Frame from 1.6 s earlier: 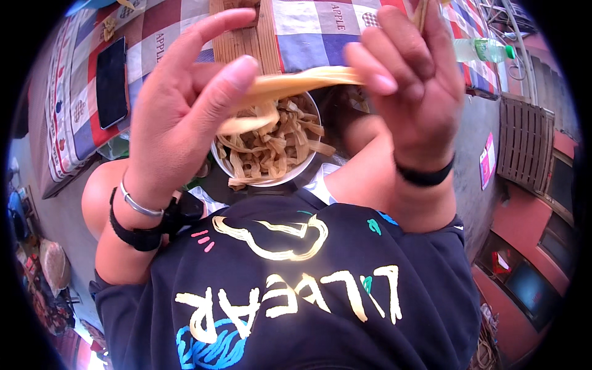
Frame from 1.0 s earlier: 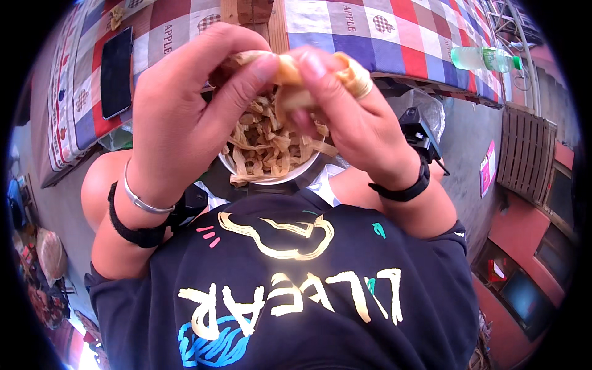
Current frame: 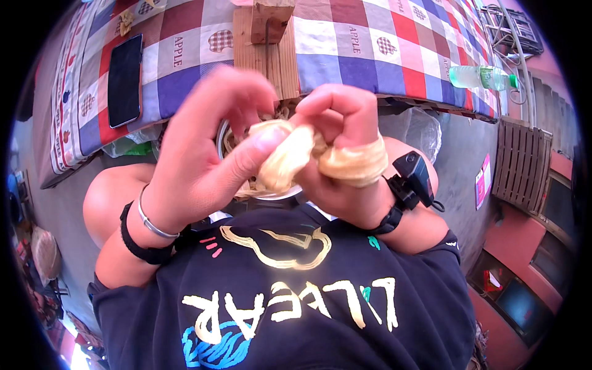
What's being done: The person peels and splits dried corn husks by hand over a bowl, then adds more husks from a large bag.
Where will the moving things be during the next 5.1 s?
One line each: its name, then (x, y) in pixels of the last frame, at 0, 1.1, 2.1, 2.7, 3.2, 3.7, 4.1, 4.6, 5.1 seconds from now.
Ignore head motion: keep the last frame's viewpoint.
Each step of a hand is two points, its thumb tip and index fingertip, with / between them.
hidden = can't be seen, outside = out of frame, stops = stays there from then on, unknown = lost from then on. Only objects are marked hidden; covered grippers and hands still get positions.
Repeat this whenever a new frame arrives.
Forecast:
long pale yellow corn husk strip: (301, 151) (295, 137) (291, 145) (264, 55) (262, 56) (253, 48) (284, 89) (274, 130) (316, 116)
left hand: (279, 135)/(276, 102) (240, 161)/(271, 132) (267, 181)/(251, 131) (249, 67)/(244, 59) (253, 66)/(244, 62) (248, 51)/(265, 30) (272, 81)/(287, 47) (278, 97)/(289, 66) (243, 109)/(231, 117)
right hand: (289, 155)/(316, 103) (313, 112)/(302, 152) (326, 125)/(286, 160) (294, 49)/(297, 49) (289, 58)/(299, 51) (285, 78)/(282, 52) outside (253, 186)/(259, 195) (285, 121)/(284, 107)

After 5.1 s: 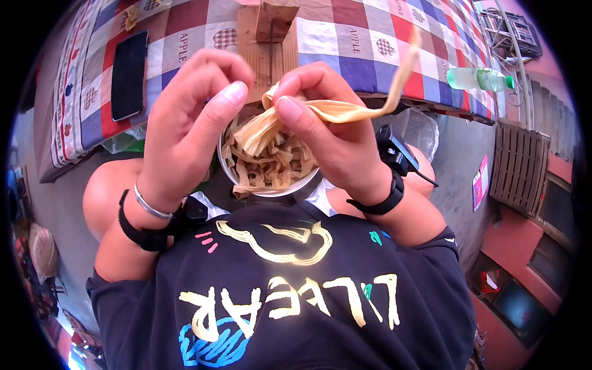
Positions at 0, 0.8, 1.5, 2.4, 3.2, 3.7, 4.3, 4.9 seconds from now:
long pale yellow corn husk strip: (319, 111) (337, 171) (334, 166) (331, 155) (290, 156) (265, 123) (250, 120) (264, 99)
left hand: (249, 103)/(236, 111) (280, 149)/(277, 119) (256, 144)/(247, 94) (216, 146)/(250, 118) (247, 173)/(247, 155) (182, 129)/(178, 96) (241, 145)/(261, 103) (248, 117)/(241, 96)
right hand: (289, 114)/(288, 102) (271, 133)/(309, 114) (286, 136)/(305, 155) (283, 158)/(299, 183) (309, 152)/(342, 176) (303, 127)/(319, 164) (320, 166)/(307, 154) (285, 104)/(290, 95)

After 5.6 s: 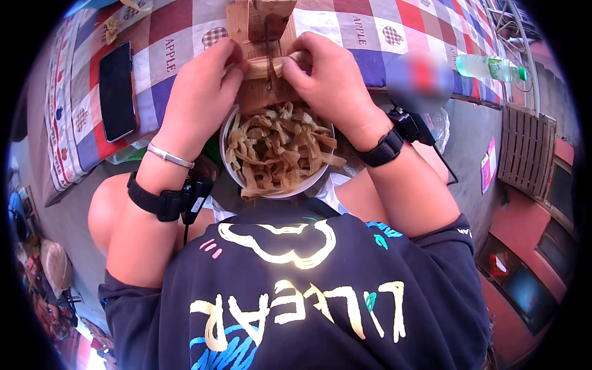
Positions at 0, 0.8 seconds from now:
long pale yellow corn husk strip: (264, 68) (293, 87)
left hand: (249, 67)/(244, 62) (251, 100)/(276, 91)
right hand: (290, 65)/(299, 59) (384, 32)/(339, 9)

